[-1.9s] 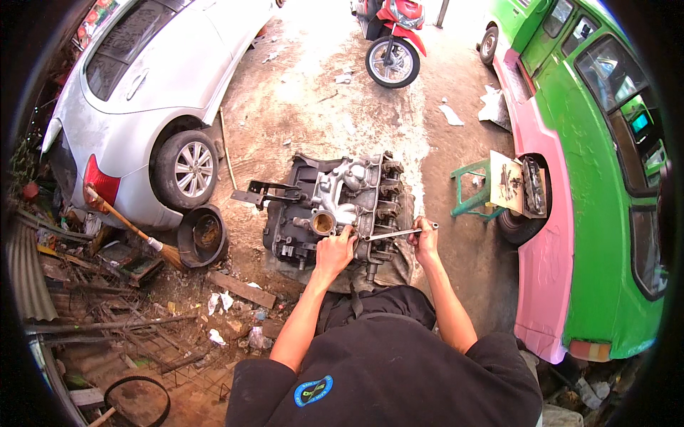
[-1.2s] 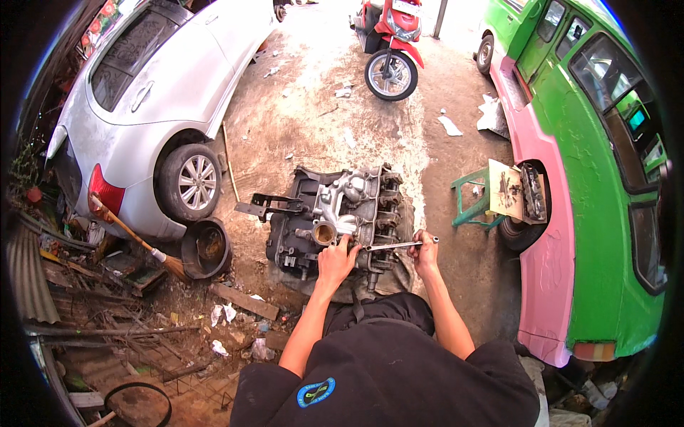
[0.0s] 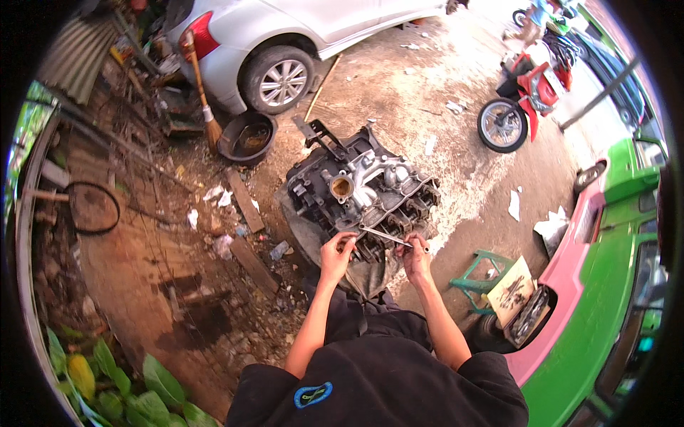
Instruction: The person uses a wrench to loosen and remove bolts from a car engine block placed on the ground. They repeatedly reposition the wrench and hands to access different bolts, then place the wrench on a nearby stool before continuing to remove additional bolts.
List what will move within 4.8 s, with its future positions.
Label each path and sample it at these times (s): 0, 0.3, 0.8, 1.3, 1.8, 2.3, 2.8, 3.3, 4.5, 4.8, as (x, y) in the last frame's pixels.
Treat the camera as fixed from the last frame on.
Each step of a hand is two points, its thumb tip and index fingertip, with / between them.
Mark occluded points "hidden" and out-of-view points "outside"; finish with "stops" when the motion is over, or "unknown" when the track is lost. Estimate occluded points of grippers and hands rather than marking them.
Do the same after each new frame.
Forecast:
silver combination wrench: (393, 238) (382, 253) (376, 287) (372, 262) (357, 265) (333, 253) (319, 241) (317, 236) (362, 231) (356, 239)
left hand: (354, 238)/(356, 234) (346, 252)/(349, 249) (350, 289)/(351, 285) (374, 260)/(364, 257) (360, 247)/(352, 238) (346, 245)/(344, 230) (340, 241)/(342, 226) (340, 240)/(339, 224) (369, 227)/(359, 230) (358, 227)/(350, 234)
right hand: (411, 236)/(407, 240) (396, 249)/(389, 249) (390, 294)/(381, 287) (409, 210)/(401, 213) (362, 162)/(353, 164) stops

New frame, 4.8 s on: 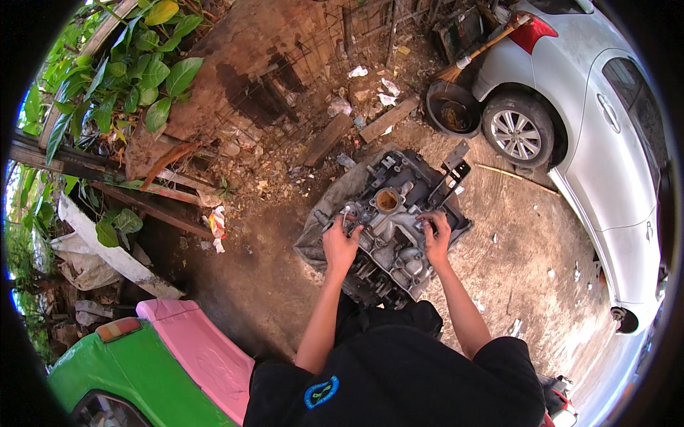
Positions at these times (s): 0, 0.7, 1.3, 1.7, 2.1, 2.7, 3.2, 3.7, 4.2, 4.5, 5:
silver combination wrench: (344, 226) (349, 224) (347, 226) (348, 226) (319, 214) (339, 190) (360, 238) (318, 211) (331, 197) (331, 198) (326, 226)
left hand: (357, 227)/(349, 220) (360, 228)/(354, 219) (358, 226)/(355, 221) (358, 230)/(351, 221) (338, 221)/(348, 214) (343, 211)/(359, 213) (361, 245)/(357, 228) (327, 225)/(347, 216) (334, 215)/(358, 211) (333, 215)/(357, 211) (336, 233)/(350, 217)

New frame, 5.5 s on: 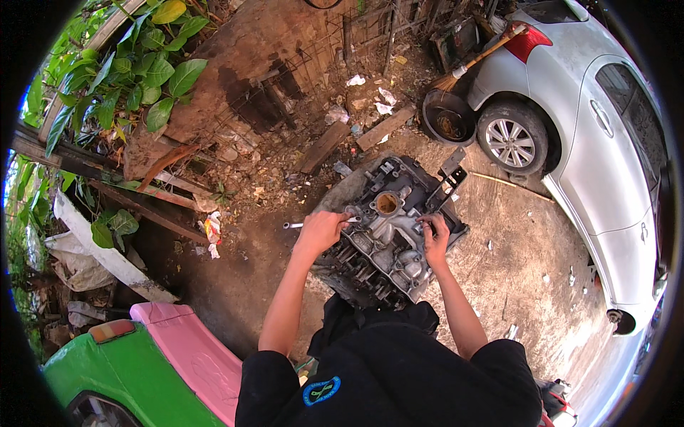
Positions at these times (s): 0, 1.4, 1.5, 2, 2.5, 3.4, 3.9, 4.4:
silver combination wrench: (320, 222) (329, 207) (322, 221) (349, 229) (350, 226) (348, 227) (340, 228) (341, 240)
left hand: (344, 225)/(347, 217) (337, 220)/(356, 216) (341, 227)/(352, 221) (362, 229)/(354, 224) (364, 227)/(355, 221) (360, 225)/(353, 220) (356, 228)/(345, 221) (354, 233)/(343, 234)
right hand: (424, 223)/(421, 221) (426, 223)/(422, 221) (424, 224)/(421, 221) (425, 223)/(421, 221) (425, 223)/(421, 220) (420, 220)/(416, 218) (414, 223)/(411, 220) (381, 202)/(377, 201)

